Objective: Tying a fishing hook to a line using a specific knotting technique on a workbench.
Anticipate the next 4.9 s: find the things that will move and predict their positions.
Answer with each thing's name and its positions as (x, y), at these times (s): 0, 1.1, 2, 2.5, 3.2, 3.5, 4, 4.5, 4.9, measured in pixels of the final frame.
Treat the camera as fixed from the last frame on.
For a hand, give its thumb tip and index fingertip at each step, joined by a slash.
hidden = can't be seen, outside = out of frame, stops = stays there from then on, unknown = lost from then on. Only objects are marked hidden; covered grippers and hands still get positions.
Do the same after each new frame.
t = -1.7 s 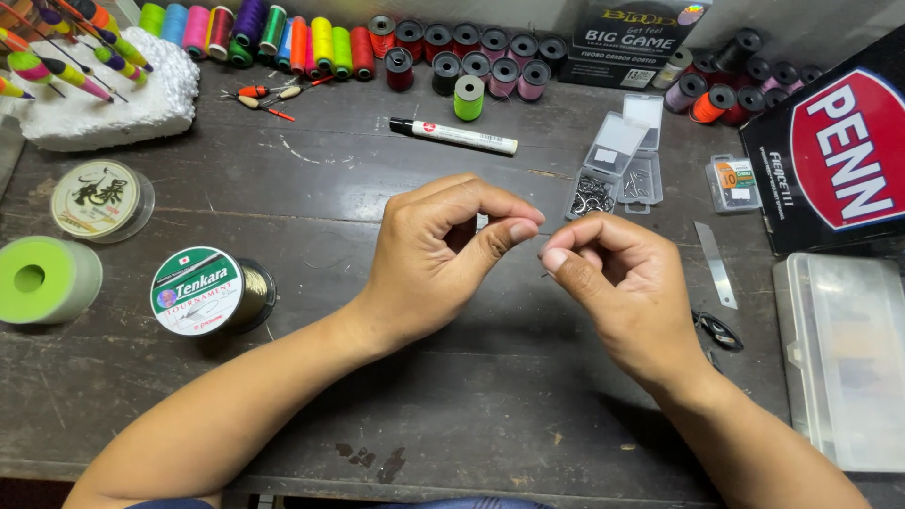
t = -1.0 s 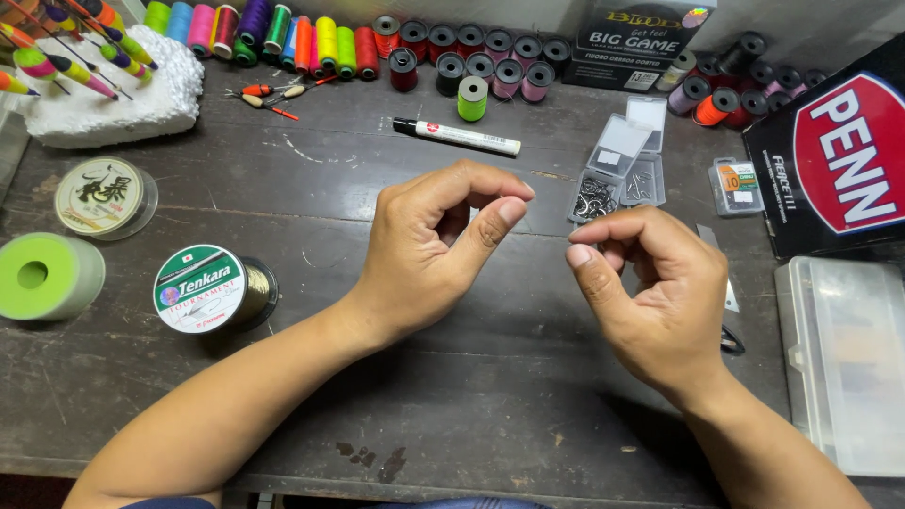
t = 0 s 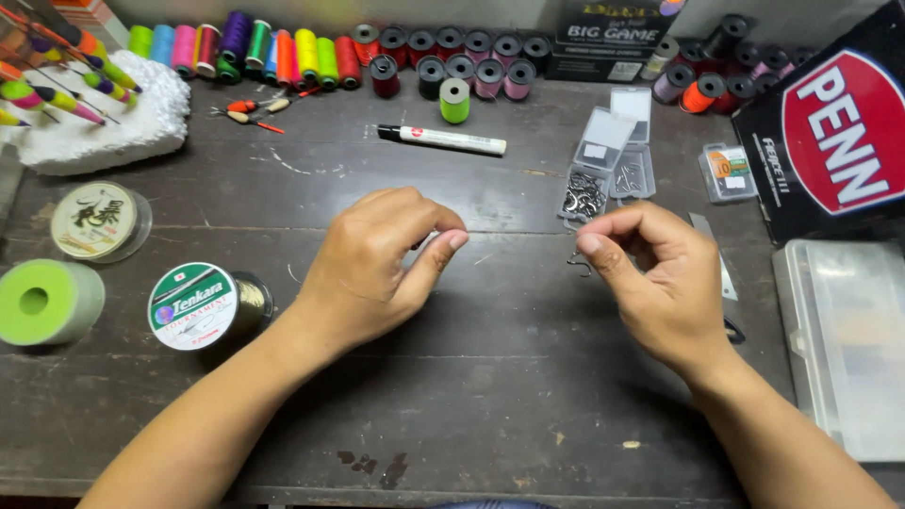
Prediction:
thin clear fishing line: (523, 235) (534, 233) (519, 235) (473, 244) (472, 240) (491, 244) (514, 231) hidden hidden
left hand: (460, 231)/(452, 241) (464, 236)/(412, 270) (455, 229)/(414, 253) (444, 232)/(453, 231) (454, 229)/(451, 240) (463, 239)/(460, 246) (451, 237)/(450, 246) (454, 233)/(454, 195) (529, 286)/(527, 207)
right hand: (584, 239)/(586, 242) (616, 226)/(612, 238) (620, 215)/(618, 229) (570, 265)/(567, 249) (478, 266)/(496, 259) (513, 249)/(518, 252) (619, 199)/(609, 206) (598, 212)/(599, 214) (590, 236)/(588, 236)

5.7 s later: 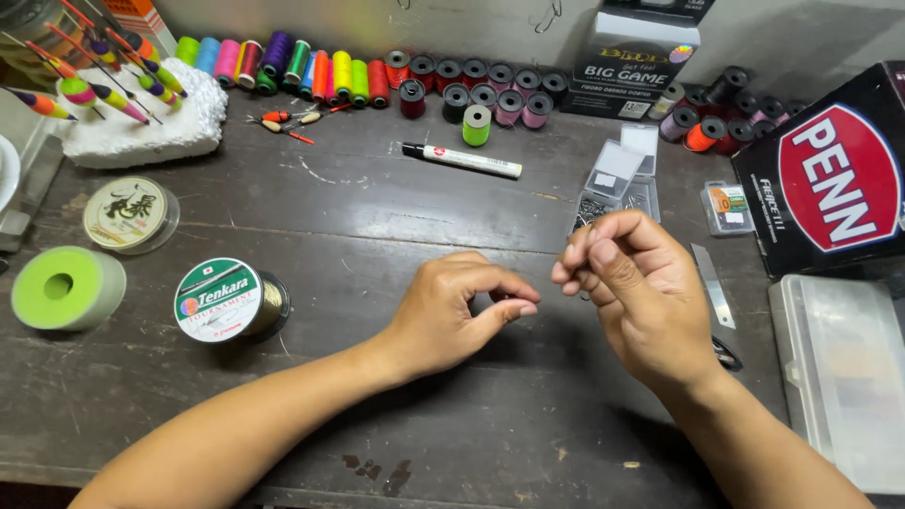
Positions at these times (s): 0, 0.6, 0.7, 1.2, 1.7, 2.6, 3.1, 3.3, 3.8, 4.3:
left hand: (533, 306)/(533, 298) (517, 290)/(516, 286) (514, 288)/(514, 284) (502, 279)/(502, 275) (504, 290)/(504, 290) (506, 290)/(505, 273) (524, 307)/(497, 272) (507, 288)/(495, 275) (496, 265)/(497, 267) (477, 244)/(480, 248)
right hand: (598, 245)/(593, 250) (625, 213)/(626, 220) (628, 214)/(627, 215) (655, 239)/(656, 209) (639, 239)/(627, 252) (648, 230)/(638, 240) (645, 231)/(636, 243) (644, 233)/(633, 245) (647, 228)/(644, 238) (640, 311)/(603, 317)

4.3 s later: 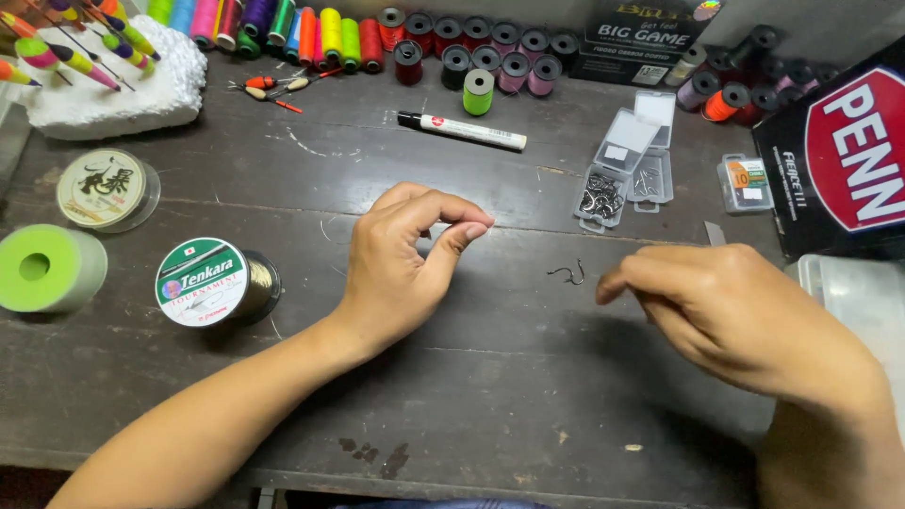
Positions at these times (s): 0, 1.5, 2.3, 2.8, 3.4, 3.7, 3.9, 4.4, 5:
black fishing pliers: (697, 326) (697, 326) (698, 316) (697, 316) (673, 326) (605, 330) (567, 322) (544, 329) (532, 325)
small dark fishing hook: (560, 271) (560, 271) (545, 266) (551, 264) (548, 269) (529, 277) (524, 279) (523, 278) hidden
left hand: (480, 223)/(483, 227) (505, 250)/(506, 256) (494, 248)/(496, 257) (500, 255)/(498, 260) (509, 262)/(511, 264) (512, 267)/(517, 271) (507, 265)/(512, 268) (509, 266)/(513, 270) (513, 280)/(518, 283)
right hand: (653, 295)/(614, 300) (515, 280)/(573, 177) (698, 336)/(713, 310) (683, 345)/(711, 301) (670, 337)/(683, 328) (596, 348)/(613, 339) (558, 347)/(581, 334) (522, 359)/(539, 349) (508, 352)/(542, 345)

